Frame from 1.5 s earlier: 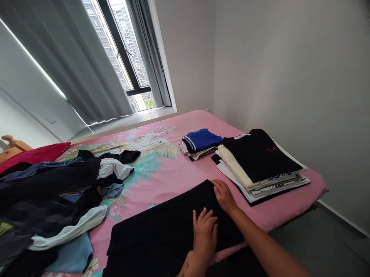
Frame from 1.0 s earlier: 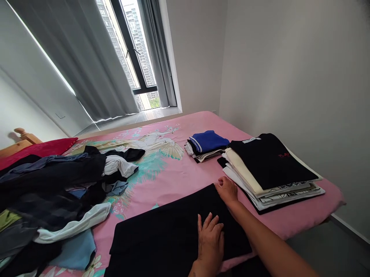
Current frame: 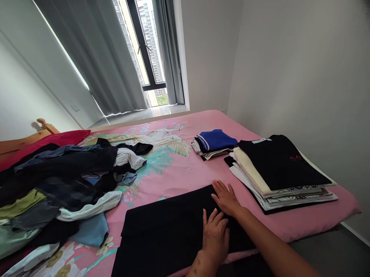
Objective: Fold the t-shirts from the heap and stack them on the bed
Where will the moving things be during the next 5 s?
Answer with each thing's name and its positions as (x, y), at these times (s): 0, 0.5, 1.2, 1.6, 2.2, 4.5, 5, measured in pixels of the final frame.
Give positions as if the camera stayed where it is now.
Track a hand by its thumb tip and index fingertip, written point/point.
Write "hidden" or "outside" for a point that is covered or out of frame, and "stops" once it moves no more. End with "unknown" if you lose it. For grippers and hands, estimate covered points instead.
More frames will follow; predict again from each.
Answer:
black t-shirt with red heart PLAY print: (182, 231) (182, 231) (182, 231) (182, 231) (182, 231) (191, 229) (207, 219)
left hand: (227, 231)/(233, 222) (203, 220)/(202, 206) (138, 234)/(136, 222) (104, 273)/(114, 254) outside/(111, 257) unknown
right hand: (213, 194)/(212, 183) (209, 205)/(208, 192) (195, 221)/(193, 207) (155, 236)/(157, 218) (120, 258)/(128, 236) (153, 230)/(152, 213) unknown

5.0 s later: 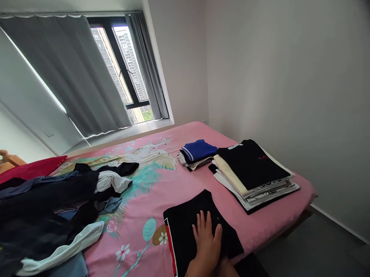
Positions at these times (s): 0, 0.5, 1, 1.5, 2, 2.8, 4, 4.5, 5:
left hand: (217, 225)/(208, 212) (212, 224)/(207, 208) (209, 224)/(205, 208) (212, 228)/(209, 211) (215, 231)/(211, 212) (209, 248)/(200, 224) outside/(195, 248) outside/(170, 266) outside/(176, 274)

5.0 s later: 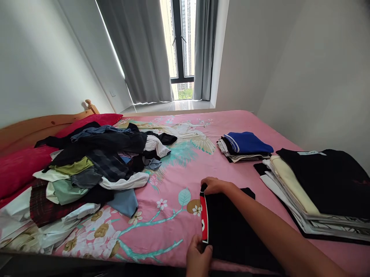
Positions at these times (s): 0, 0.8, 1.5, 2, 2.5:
black t-shirt with red heart PLAY print: (234, 225) (199, 190) (205, 220) stops
left hand: (209, 244)/(208, 240) (178, 216)/(185, 212) (190, 251)/(201, 237) (202, 245)/(200, 223) (190, 208)/(184, 194)
right hand: (207, 193)/(201, 190) (232, 208)/(225, 205) (231, 243)/(220, 231) (213, 240)/(208, 222) (211, 208)/(213, 193)

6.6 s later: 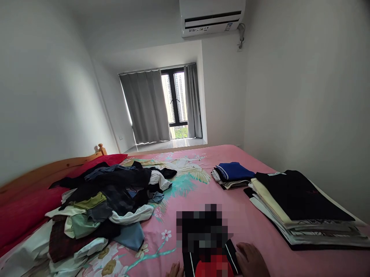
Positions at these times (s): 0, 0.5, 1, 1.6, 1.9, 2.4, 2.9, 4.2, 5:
right hand: (239, 252)/(237, 248) (238, 251)/(237, 246) (238, 243)/(236, 242) (214, 234)/(214, 224) (210, 236)/(209, 225) (220, 212)/(219, 215) (218, 207)/(221, 213) stops

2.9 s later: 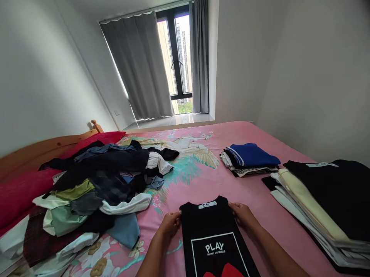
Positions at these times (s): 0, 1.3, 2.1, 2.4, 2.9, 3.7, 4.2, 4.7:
left hand: (182, 209)/(178, 221) (182, 211)/(177, 221) (181, 211)/(178, 219) (181, 210)/(176, 220) (183, 211)/(177, 221) (181, 211)/(181, 217) (181, 211)/(181, 213) unknown

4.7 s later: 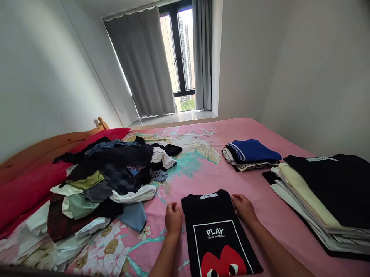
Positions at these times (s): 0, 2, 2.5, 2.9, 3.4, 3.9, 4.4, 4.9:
black t-shirt with red heart PLAY print: (215, 230) (222, 253) (222, 245) (292, 236) outside outside (363, 175) (363, 171)
right hand: (232, 195)/(232, 196) (241, 240)/(240, 240) (246, 235)/(237, 229) (332, 229)/(301, 201) outside outside outside (352, 149)/(359, 139)

